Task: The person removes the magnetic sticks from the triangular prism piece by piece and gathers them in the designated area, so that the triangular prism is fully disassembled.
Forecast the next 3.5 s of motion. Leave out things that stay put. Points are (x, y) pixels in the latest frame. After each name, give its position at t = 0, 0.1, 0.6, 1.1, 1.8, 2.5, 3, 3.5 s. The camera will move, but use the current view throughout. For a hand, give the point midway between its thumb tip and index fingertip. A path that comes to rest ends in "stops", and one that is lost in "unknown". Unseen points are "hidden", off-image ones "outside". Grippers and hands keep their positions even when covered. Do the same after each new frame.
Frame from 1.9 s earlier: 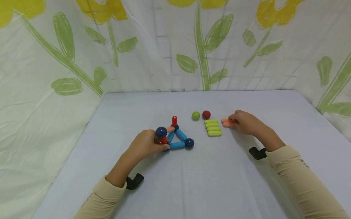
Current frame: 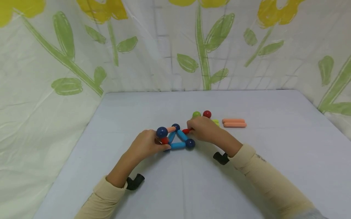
short red magnetic stick: (187, 131) (188, 132) (201, 137) (214, 138) (215, 138) (216, 138) hidden hidden
dark blue magnetic ball: (162, 132) (162, 132) (162, 132) (162, 132) (162, 132) (162, 132) (164, 118) (170, 116)
long peach magnetic stick: (171, 130) (171, 130) (171, 130) (171, 130) (171, 130) (172, 126) (172, 123) (168, 109)
left hand: (169, 141) (169, 141) (165, 146) (167, 143) (170, 139) (164, 148) stops
right hand: (187, 133) (188, 134) (202, 139) (217, 142) (204, 137) (160, 135) (161, 123) (166, 120)

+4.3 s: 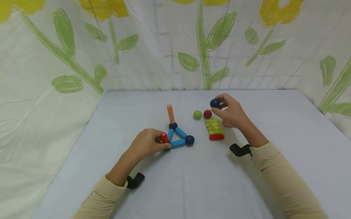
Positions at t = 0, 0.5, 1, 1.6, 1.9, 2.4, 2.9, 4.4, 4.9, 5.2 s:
dark blue magnetic ball: (215, 103) (218, 109) (216, 111) stops
long peach magnetic stick: (171, 114) (171, 114) (171, 114) (171, 114) (171, 114) (177, 118) (188, 128) (215, 127) (233, 130) (233, 131)
right hand: (211, 105) (215, 110) (213, 112) (212, 102) (182, 104) (173, 116) (184, 128) (215, 128) (233, 130) (234, 131)

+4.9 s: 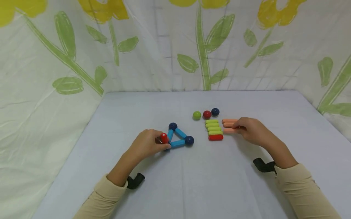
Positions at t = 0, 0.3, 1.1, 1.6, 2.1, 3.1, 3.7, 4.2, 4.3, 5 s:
short red magnetic stick: (164, 138) (164, 138) (164, 138) (164, 138) (165, 143) (194, 141) (216, 146) (215, 142) (215, 142) (218, 141)
dark blue magnetic ball: (189, 141) (189, 141) (189, 141) hidden hidden (184, 142) (182, 148) (182, 148) (182, 148) (185, 148)
short light blue magnetic stick: (178, 144) (178, 144) (178, 144) (178, 144) (178, 144) (172, 143) (170, 146) (170, 146) (170, 146) (173, 149)
dark blue magnetic ball: (166, 149) (166, 149) (166, 149) (166, 149) (166, 149) (161, 143) (158, 143) (158, 143) (159, 144) (162, 146)
left hand: (166, 147) (166, 147) (166, 147) (168, 143) (163, 146) (162, 142) (160, 143) (160, 143) (160, 144) (163, 147)
right hand: (232, 130) (233, 132) (215, 127) (169, 139) (162, 145) (192, 143) (215, 149) (214, 145) (214, 144) (182, 150)

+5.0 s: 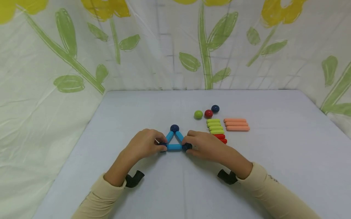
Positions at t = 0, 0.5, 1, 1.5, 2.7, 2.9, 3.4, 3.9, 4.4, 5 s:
dark blue magnetic ball: (187, 147) (194, 148) (225, 112) stops
short light blue magnetic stick: (180, 137) (180, 137) (180, 137) (180, 137) (180, 137) (182, 140) (183, 142) (209, 154) (219, 149) (217, 147)
dark blue magnetic ball: (174, 128) (174, 128) (174, 128) (174, 128) (174, 128) (174, 128) (174, 128) (174, 128) (180, 132) (187, 143)
short light blue magnetic stick: (169, 137) (169, 137) (169, 137) (169, 137) (169, 137) (169, 137) (169, 137) (169, 137) (173, 140) (175, 145)
short light blue magnetic stick: (174, 147) (174, 147) (174, 147) (174, 147) (174, 147) (174, 147) (174, 147) (174, 147) (173, 153) (168, 159)
right hand: (183, 150) (187, 153) (220, 114) (222, 111) (192, 126) (180, 137) (183, 143) (210, 154) (220, 149) (219, 146)

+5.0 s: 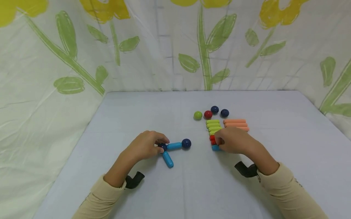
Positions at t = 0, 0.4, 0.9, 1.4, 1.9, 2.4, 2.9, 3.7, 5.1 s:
dark blue magnetic ball: (186, 144) (186, 144) (186, 145) (192, 147) (228, 109) (235, 113) stops
short light blue magnetic stick: (174, 146) (175, 148) (175, 148) (175, 148) (175, 148) (175, 148) (175, 148) (174, 148) (220, 153)
right hand: (218, 147) (200, 148) (182, 146) (185, 150) (222, 109) (230, 112) (230, 108) (176, 146) (224, 153)

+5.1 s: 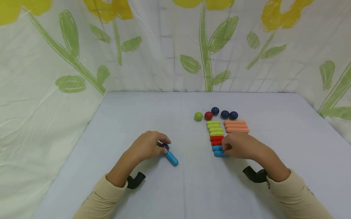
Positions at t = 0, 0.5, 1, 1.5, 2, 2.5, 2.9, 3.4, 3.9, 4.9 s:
short light blue magnetic stick: (172, 158) (173, 156) (177, 154) (175, 153) (184, 158) (214, 163) (223, 159) stops
dark blue magnetic ball: (165, 147) (165, 147) (165, 147) (165, 147) (165, 147) (165, 147) (166, 147) (167, 147) (181, 162) hidden
right hand: (224, 154) (218, 154) (198, 155) (175, 154) (184, 159) (215, 164) (228, 159) (223, 159) (199, 166) unknown

